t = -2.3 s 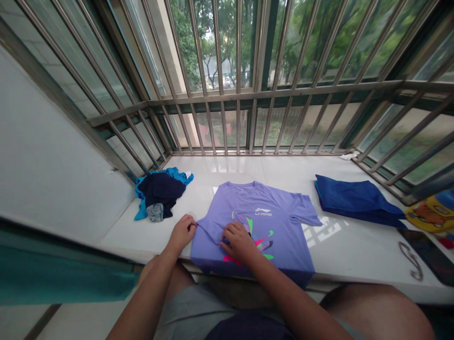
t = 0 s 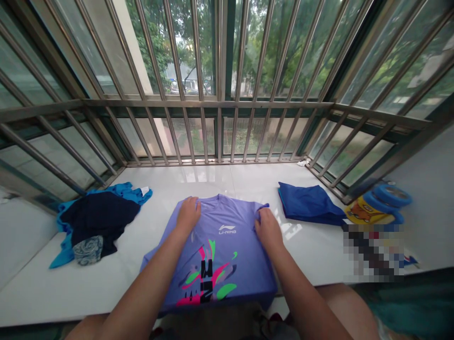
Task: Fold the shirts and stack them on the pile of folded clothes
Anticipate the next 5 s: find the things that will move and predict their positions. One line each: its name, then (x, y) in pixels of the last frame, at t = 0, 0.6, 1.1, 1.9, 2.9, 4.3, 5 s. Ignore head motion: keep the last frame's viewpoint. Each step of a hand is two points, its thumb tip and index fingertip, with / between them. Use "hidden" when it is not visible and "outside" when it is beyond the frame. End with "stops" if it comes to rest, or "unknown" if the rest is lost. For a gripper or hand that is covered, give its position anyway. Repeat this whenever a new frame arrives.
left hand: (200, 202)/(200, 199) (224, 218)/(228, 209) (221, 194)/(221, 195) (219, 193)/(221, 191) (224, 197)/(221, 200) (217, 196)/(221, 192) (221, 198)/(223, 198)
right hand: (257, 219)/(255, 216) (260, 248)/(254, 234) (232, 234)/(232, 233) (231, 198)/(234, 201) (246, 216)/(245, 220) (272, 213)/(273, 215) (243, 199)/(244, 199)

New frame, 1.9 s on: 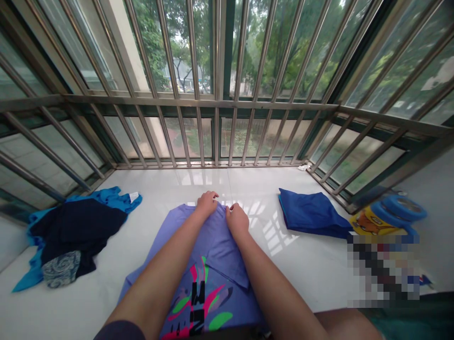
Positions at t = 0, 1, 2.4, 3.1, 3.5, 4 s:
left hand: (215, 200)/(217, 198) (220, 206)/(217, 208) (213, 203)/(217, 200) (217, 206)/(219, 206) (219, 206)/(222, 208) (221, 207)/(225, 203)
right hand: (228, 207)/(231, 210) (244, 228)/(243, 232) (273, 225)/(273, 227) (241, 207)/(242, 207) (253, 214)/(256, 214) (271, 216)/(271, 219)

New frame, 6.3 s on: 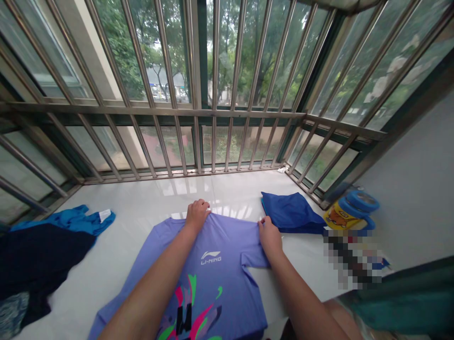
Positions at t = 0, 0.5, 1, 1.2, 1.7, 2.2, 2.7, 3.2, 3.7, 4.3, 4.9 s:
purple printed T-shirt: (192, 288) (193, 291) (192, 293) (193, 294) (192, 294) (190, 293) (190, 295) (190, 295) (190, 295) (190, 295) (188, 298)
left hand: (209, 211)/(210, 209) (211, 223)/(211, 216) (210, 223)/(211, 218) (208, 223)/(211, 217) (209, 223)/(212, 217) (208, 223)/(211, 216) (210, 222)/(211, 215) (211, 223)/(211, 215) (211, 222)/(214, 215) (212, 223)/(216, 215) (215, 236)/(217, 228)
right hand: (261, 222)/(261, 223) (262, 222)/(263, 223) (261, 230)/(266, 228) (264, 229)/(266, 230) (261, 226)/(261, 222) (215, 284)/(216, 286) (214, 299)/(214, 296) (214, 294)/(214, 293) (264, 229)/(260, 231) (203, 281)/(201, 282) (245, 282)/(238, 270)

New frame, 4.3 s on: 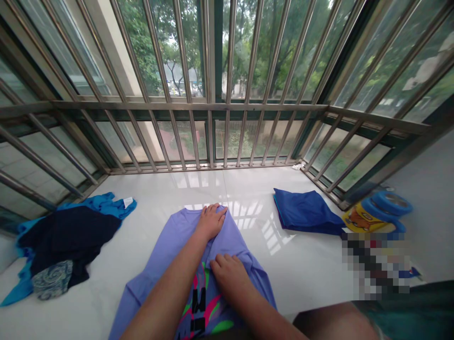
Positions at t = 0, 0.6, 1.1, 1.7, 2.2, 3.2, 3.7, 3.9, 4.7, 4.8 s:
left hand: (223, 216)/(227, 208) (226, 228)/(228, 221) (234, 270)/(236, 272) (247, 292)/(242, 287) (234, 302)/(236, 280) (236, 307)/(238, 308) (210, 266)/(207, 268) (212, 266)/(211, 267) (219, 282)/(224, 261) (220, 287)/(223, 261)
right hand: (215, 269)/(212, 269) (255, 274)/(248, 262) (266, 265)/(262, 265) (267, 264)/(261, 261) (261, 270)/(257, 259) (263, 263)/(259, 261) (264, 270)/(257, 261) (266, 265)/(263, 264) stops

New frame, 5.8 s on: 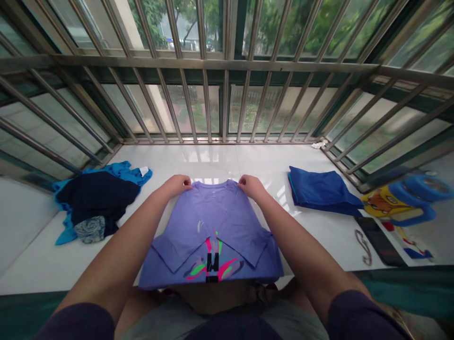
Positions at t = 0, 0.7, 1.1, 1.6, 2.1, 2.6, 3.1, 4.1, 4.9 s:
purple printed T-shirt: (213, 243) (213, 250) (217, 241) (221, 231) stops
left hand: (191, 188)/(189, 188) (180, 219)/(180, 212) (188, 200)/(184, 198) (191, 180)/(194, 176) (268, 206)/(265, 190) (263, 204)/(263, 190) (268, 226)/(269, 219) (261, 278)/(266, 254) (260, 277)/(265, 254)
right hand: (239, 183)/(240, 185) (248, 213)/(247, 207) (250, 197)/(249, 195) (271, 185)/(266, 180) (270, 189)/(268, 189) (277, 209)/(279, 208) (283, 221)/(286, 220) (292, 238)/(293, 236) (280, 240)/(277, 250)

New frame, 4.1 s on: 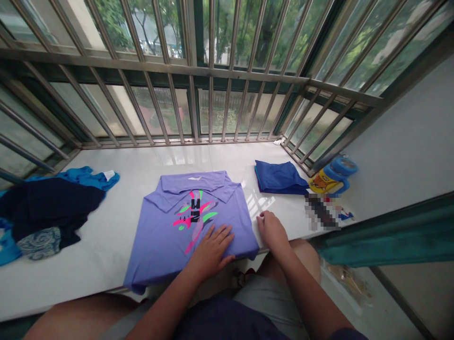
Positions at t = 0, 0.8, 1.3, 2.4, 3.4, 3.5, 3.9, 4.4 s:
left hand: (232, 256)/(236, 236) (231, 256)/(235, 236) (231, 256)/(235, 236) (243, 227)/(247, 221) (249, 222)/(252, 216) (249, 223)/(252, 215) (170, 181)/(174, 179) (166, 180)/(163, 177)
right hand: (258, 219)/(259, 217) (246, 221)/(245, 230) (255, 220)/(254, 228) (256, 244)/(256, 248) (261, 272)/(265, 268) (265, 269)/(267, 261) (236, 189)/(235, 188) (219, 173)/(220, 170)

